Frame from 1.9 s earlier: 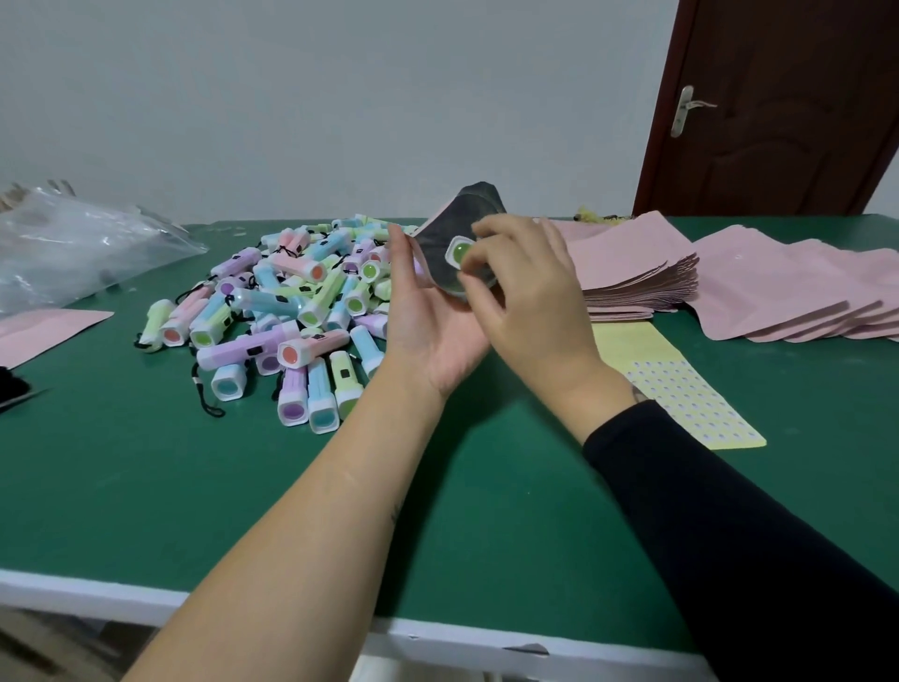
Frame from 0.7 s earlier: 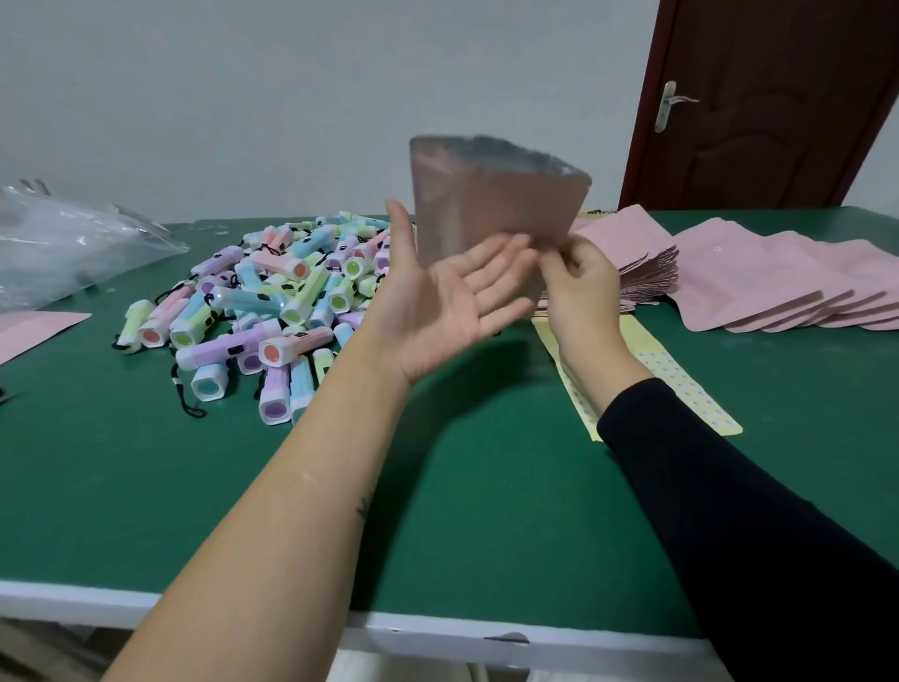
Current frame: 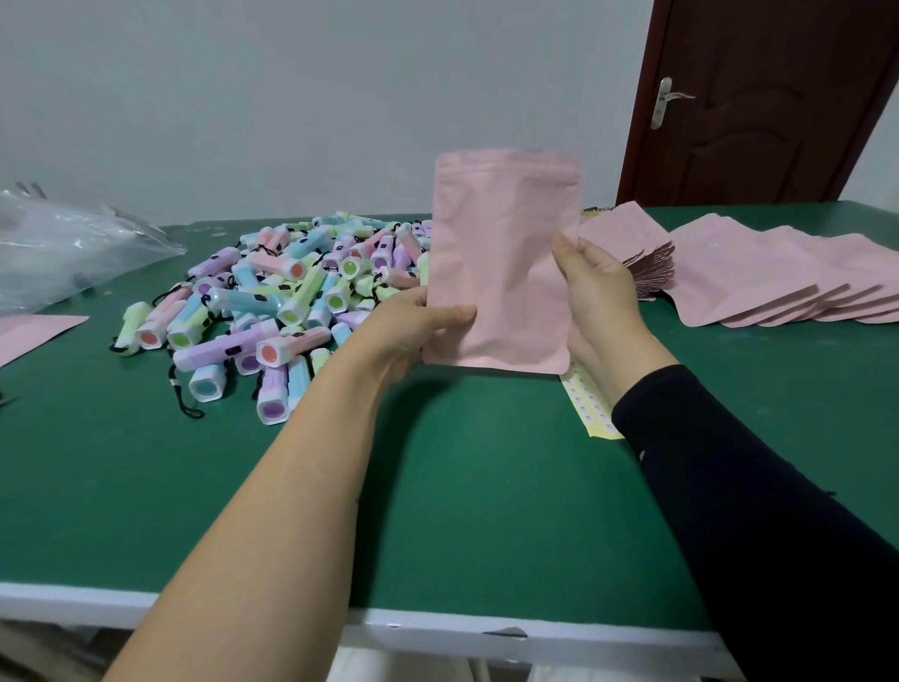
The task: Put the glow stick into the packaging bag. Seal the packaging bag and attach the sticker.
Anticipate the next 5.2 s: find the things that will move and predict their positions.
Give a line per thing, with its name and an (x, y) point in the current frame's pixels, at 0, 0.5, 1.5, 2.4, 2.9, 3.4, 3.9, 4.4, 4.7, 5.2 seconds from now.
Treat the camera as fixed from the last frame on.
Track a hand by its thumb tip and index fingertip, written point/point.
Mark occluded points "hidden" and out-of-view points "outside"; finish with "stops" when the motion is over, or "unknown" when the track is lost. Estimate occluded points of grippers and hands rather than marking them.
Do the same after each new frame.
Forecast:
pink zip packaging bag: (503, 262) (481, 254) (480, 286) (479, 302) (481, 309) (484, 316) (488, 328) (494, 331) (503, 345) (505, 347)
left hand: (472, 313)/(473, 303) (465, 329)/(465, 309) (475, 302)/(468, 294) (474, 280)/(466, 287) (477, 276)/(471, 284) (478, 293)/(477, 296) (474, 307)/(468, 301) (479, 310)/(475, 298) (473, 324)/(472, 299) (469, 310)/(469, 299)
right hand: (551, 237)/(539, 241) (500, 293)/(502, 290) (484, 289)/(495, 290) (476, 289)/(481, 290) (475, 277)/(493, 284) (481, 297)/(486, 296) (484, 309)/(498, 299) (489, 306)/(500, 303) (496, 322)/(504, 312) (494, 327)/(504, 313)

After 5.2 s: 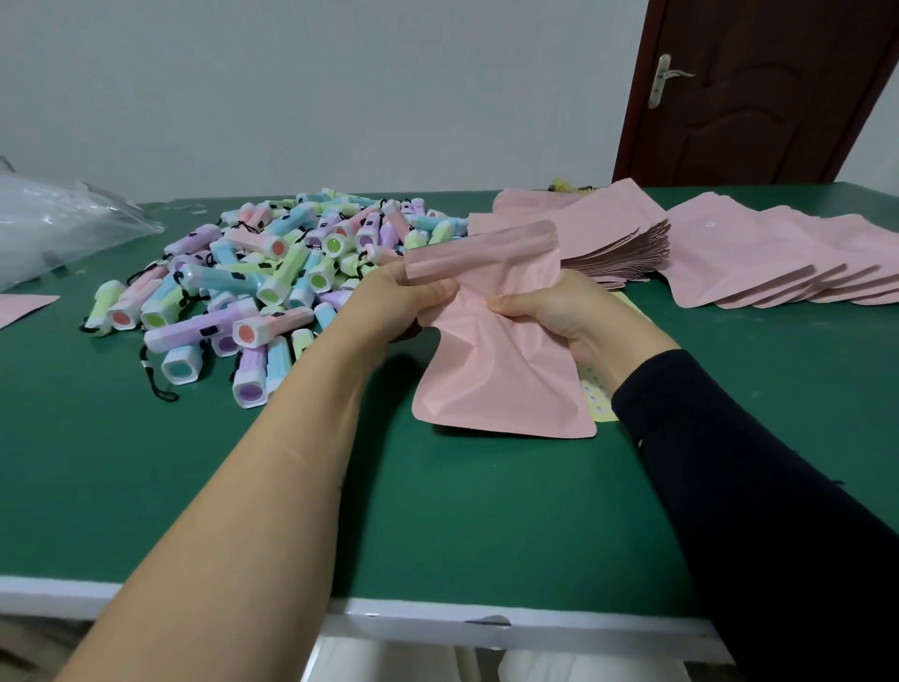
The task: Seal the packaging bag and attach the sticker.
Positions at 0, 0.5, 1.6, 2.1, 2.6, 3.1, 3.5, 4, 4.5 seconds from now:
pink zip packaging bag: (494, 328) (491, 326) (495, 331) (495, 334) (490, 334) (492, 347) (488, 352) (493, 348) (487, 365)
left hand: (457, 290)/(457, 277) (434, 269)/(438, 267) (449, 297)/(434, 284) (445, 276)/(426, 289) (436, 266)/(418, 283) (453, 274)/(441, 262) (446, 279)/(444, 277) (446, 288)/(431, 302) (479, 297)/(443, 298)
right hand: (483, 308)/(494, 293) (476, 299)/(496, 291) (478, 311)/(492, 293) (481, 319)/(486, 301) (478, 319)/(482, 299) (473, 327)/(477, 306) (461, 330)/(468, 310) (474, 330)/(480, 309) (467, 344)/(471, 327)

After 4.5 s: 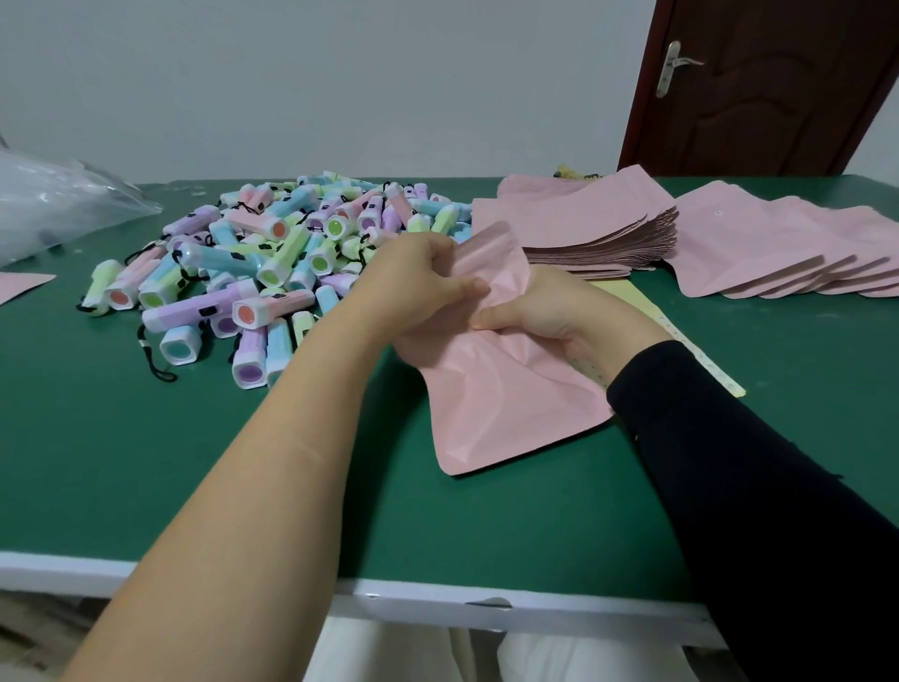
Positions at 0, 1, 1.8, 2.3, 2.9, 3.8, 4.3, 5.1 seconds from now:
pink zip packaging bag: (490, 350) (485, 351) (479, 362) (505, 332) (498, 335) (483, 324) (497, 282) (441, 298)
left hand: (484, 282)/(447, 281) (458, 280)/(434, 288) (474, 244)/(463, 259) (445, 258)/(436, 273) (467, 253)/(445, 236) (422, 229)/(404, 256) (447, 216)/(458, 207) (388, 227)/(417, 217)
right hand: (470, 329)/(474, 312) (460, 331)/(471, 321) (457, 333)/(467, 327) (478, 312)/(488, 294) (496, 243)/(500, 246) (532, 220)/(532, 254) (597, 206)/(545, 208) (498, 220)/(464, 211)

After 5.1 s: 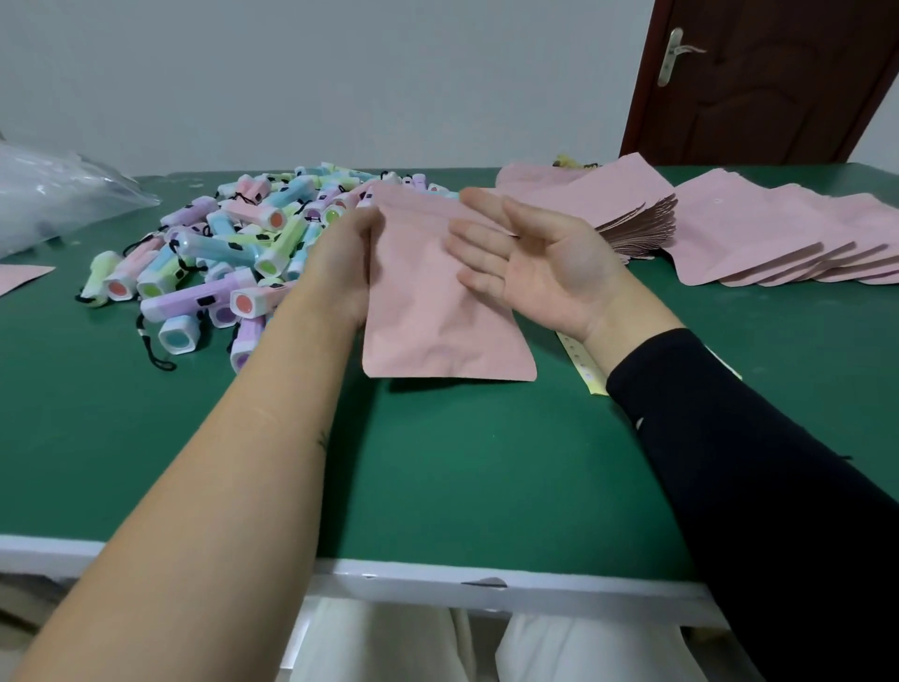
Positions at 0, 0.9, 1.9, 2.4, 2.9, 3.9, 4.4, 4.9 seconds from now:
pink zip packaging bag: (438, 287) (431, 321) (405, 317) stops
yellow sticker sheet: (590, 359) (566, 329) (585, 330) (582, 325) stops
small round sticker: hidden hidden hidden hidden (562, 290) (535, 255) (516, 261) (521, 263)
left hand: (385, 216)/(413, 205) (556, 340)/(526, 322) (525, 358)/(514, 270) (576, 315)/(558, 306) (560, 295)/(549, 288) (527, 258)/(525, 260) (516, 259)/(509, 261) (510, 256)/(507, 265)
right hand: (495, 207)/(461, 198) (547, 315)/(548, 273) (588, 346)/(562, 290) (576, 321)/(572, 300) (562, 292)/(564, 287) (554, 219)/(531, 249) (534, 251)/(512, 258) (530, 264)/(517, 255)

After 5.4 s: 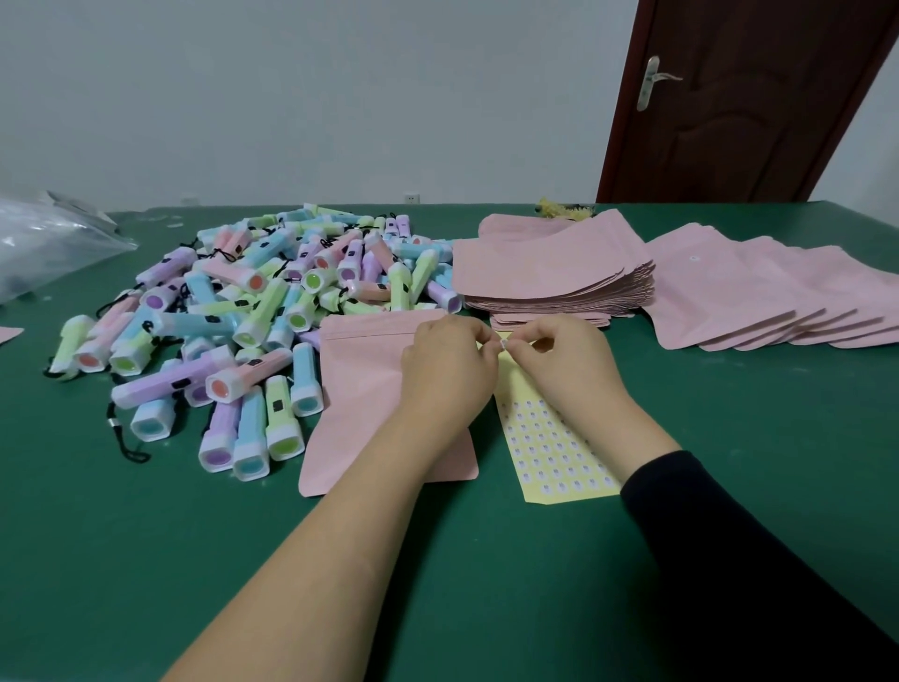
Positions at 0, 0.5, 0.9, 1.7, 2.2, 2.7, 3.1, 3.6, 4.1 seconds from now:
pink zip packaging bag: (384, 398) (387, 400) (429, 348) (444, 234) (464, 312) (456, 351) (459, 353) (460, 349) (457, 345)
small round sticker: (503, 342) (434, 349) (479, 272) (472, 225) (513, 272) (487, 310) (485, 307) (480, 295) (480, 278)
left hand: (488, 333)/(495, 341) (384, 311)/(387, 297) (398, 288)/(394, 271) (464, 301)/(400, 220) (429, 327)/(441, 309) (413, 303)/(434, 309) (419, 300)/(439, 306) (415, 291)/(443, 297) (407, 285)/(433, 289)
right hand: (508, 337)/(504, 343) (429, 353)/(436, 352) (472, 280)/(469, 283) (454, 237)/(451, 228) (509, 278)/(507, 277) (496, 307)/(489, 313) (491, 304)/(486, 312) (490, 297)/(479, 304) (496, 285)/(478, 271)

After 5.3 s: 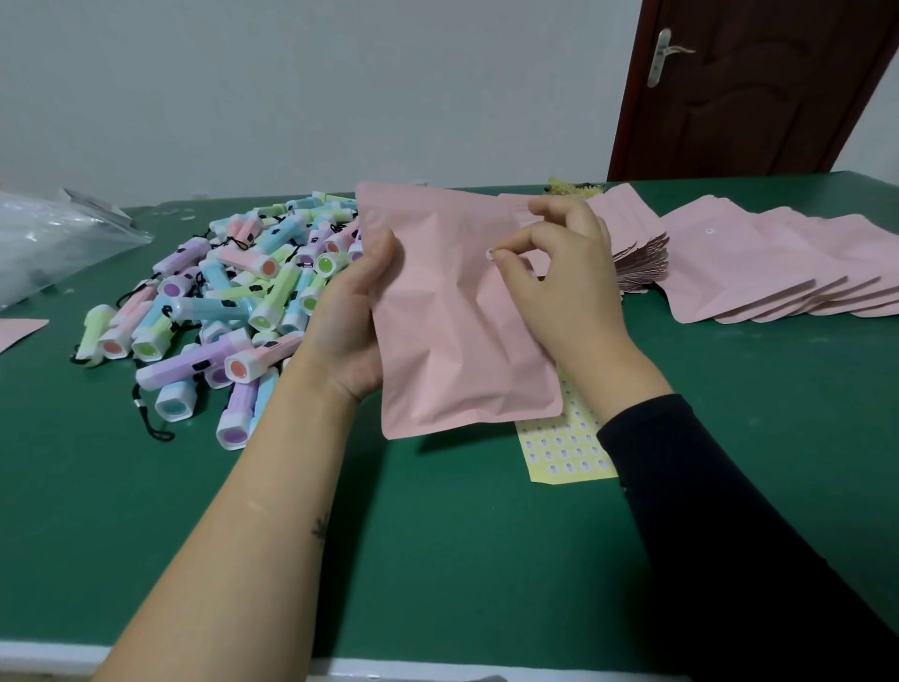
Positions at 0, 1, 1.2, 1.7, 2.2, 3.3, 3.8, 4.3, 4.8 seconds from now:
pink zip packaging bag: (458, 308) (481, 295) (488, 287) (443, 261) (444, 246) (450, 234) (458, 241) (487, 236) (445, 276)
small round sticker: (492, 253) (515, 249) (519, 236) (457, 204) (461, 190) (475, 183) (485, 196) (524, 187) (462, 212)
left hand: (398, 239)/(453, 240) (446, 279)/(468, 286) (446, 291)/(463, 291) (415, 274)/(431, 271) (441, 297)/(442, 281) (483, 313)/(465, 307) (472, 322)/(455, 313) (465, 306)/(467, 299) (422, 271)/(435, 279)
right hand: (502, 252)/(500, 259) (512, 252)/(519, 248) (512, 240)/(511, 275) (489, 295)/(493, 303) (497, 285)/(503, 294) (477, 315)/(476, 305) (485, 310)/(479, 305) (491, 294)/(497, 287) (482, 321)/(480, 307)

